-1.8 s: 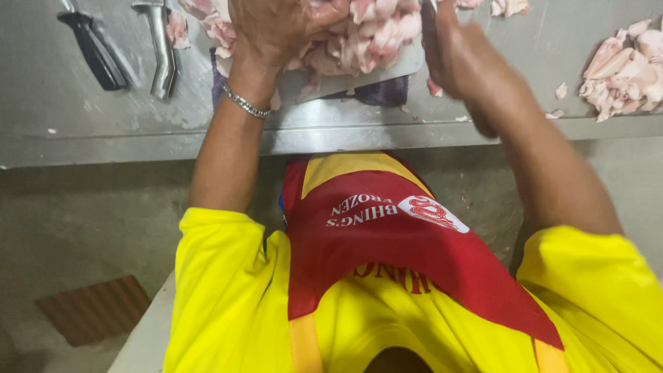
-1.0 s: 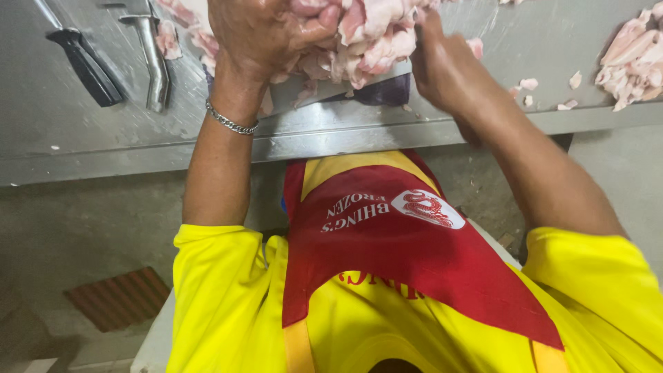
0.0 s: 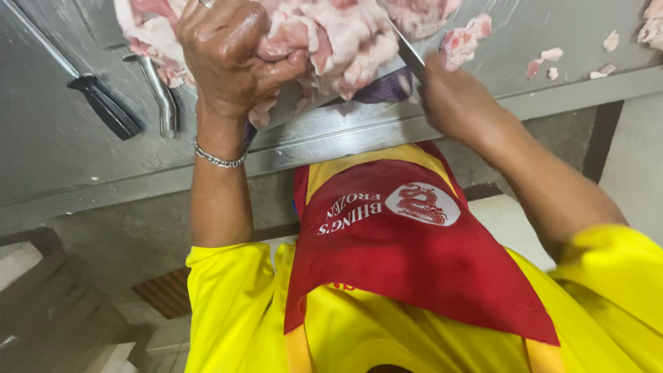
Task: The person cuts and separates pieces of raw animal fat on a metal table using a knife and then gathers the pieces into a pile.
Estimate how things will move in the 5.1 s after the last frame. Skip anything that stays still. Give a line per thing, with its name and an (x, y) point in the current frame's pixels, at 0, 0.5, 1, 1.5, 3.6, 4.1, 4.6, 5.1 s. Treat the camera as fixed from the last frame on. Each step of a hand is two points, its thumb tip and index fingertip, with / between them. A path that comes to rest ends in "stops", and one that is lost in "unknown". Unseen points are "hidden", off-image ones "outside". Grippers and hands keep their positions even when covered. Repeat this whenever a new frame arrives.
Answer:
long kitchen knife: (410, 57) (397, 74) (383, 49) (405, 94) (417, 40) (346, 36) (367, 40) (393, 19)
large clump of raw fat: (295, 41) (296, 35) (293, 34) (233, 42) (143, 62) stops
small strip of raw fat: hidden hidden hidden hidden (315, 37) (328, 44) (337, 33) (332, 38)
left hand: (303, 47)/(248, 40) (295, 32)/(240, 32) (296, 52)/(239, 45) (171, 38)/(141, 31) (311, 46)/(301, 42) (324, 56)/(311, 37) (338, 56)/(323, 38) unknown
right hand: (423, 91)/(433, 71) (415, 116)/(426, 99) (393, 91)/(401, 73) (435, 138)/(444, 121) (421, 80)/(427, 65) (360, 42)/(363, 21) (405, 93)/(410, 76) (390, 42)/(394, 27)

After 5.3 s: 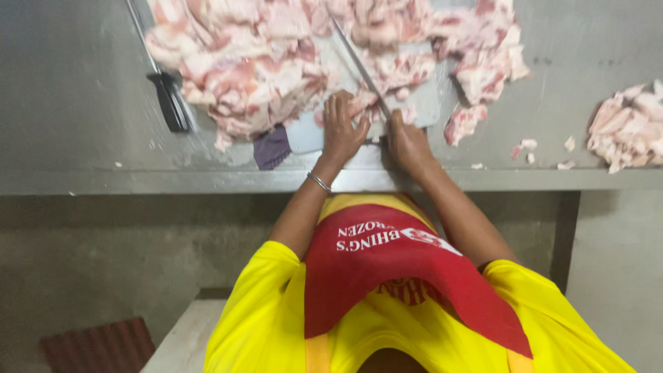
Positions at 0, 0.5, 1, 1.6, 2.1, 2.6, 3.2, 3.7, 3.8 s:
long kitchen knife: (371, 85) (391, 125) (372, 93) (482, 149) (489, 161) (478, 153) (393, 143) (365, 118) (360, 114)
left hand: (365, 116)/(352, 95) (364, 114)/(359, 100) (356, 108)/(345, 92) (380, 71)/(363, 37) unknown
right hand: (393, 125)/(397, 116) (415, 171)/(418, 155) (394, 135)/(397, 130) (466, 191)/(468, 195) (471, 204)/(471, 207) (460, 202)/(461, 204) (434, 180)/(437, 171) (412, 151)/(408, 140) (405, 146)/(403, 135)

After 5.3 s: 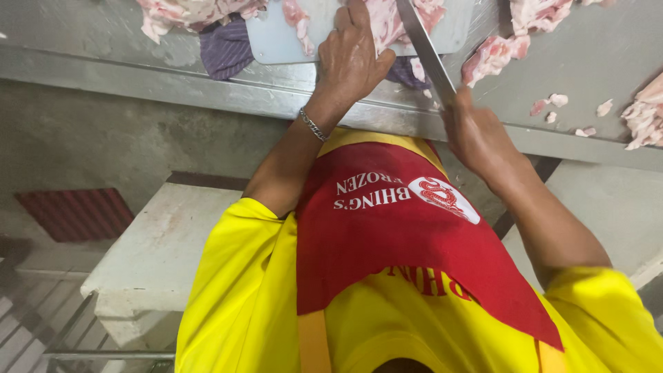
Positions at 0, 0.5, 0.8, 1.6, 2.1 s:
long kitchen knife: (431, 60) (422, 75) (460, 80) (457, 71) (436, 36)
right hand: (445, 113)/(460, 97) (435, 119)/(445, 96) (472, 138)/(488, 131) (494, 137)/(502, 122) (452, 75)/(460, 57)

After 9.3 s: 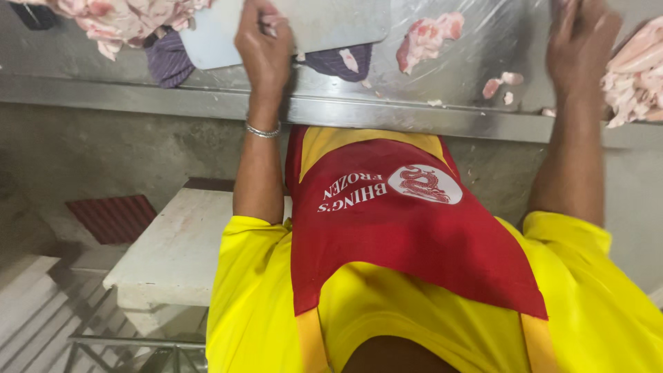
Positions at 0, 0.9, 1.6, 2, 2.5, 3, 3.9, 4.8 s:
long kitchen knife: (559, 8) (472, 31) outside (470, 53) (430, 107) (423, 108) (421, 112) (422, 115)
left hand: (279, 27)/(275, 18) outside (188, 163)/(187, 159) (188, 147)/(186, 145) (222, 165)/(224, 168) (222, 163)/(225, 165) (225, 163)/(223, 161) (230, 163)/(232, 160)
right hand: (569, 1)/(573, 10) (468, 103)/(472, 101) (464, 49)/(460, 30) (504, 104)/(504, 95) (466, 137)/(476, 119) (451, 134)/(460, 115) (449, 129)/(465, 113) (455, 131)/(472, 115)

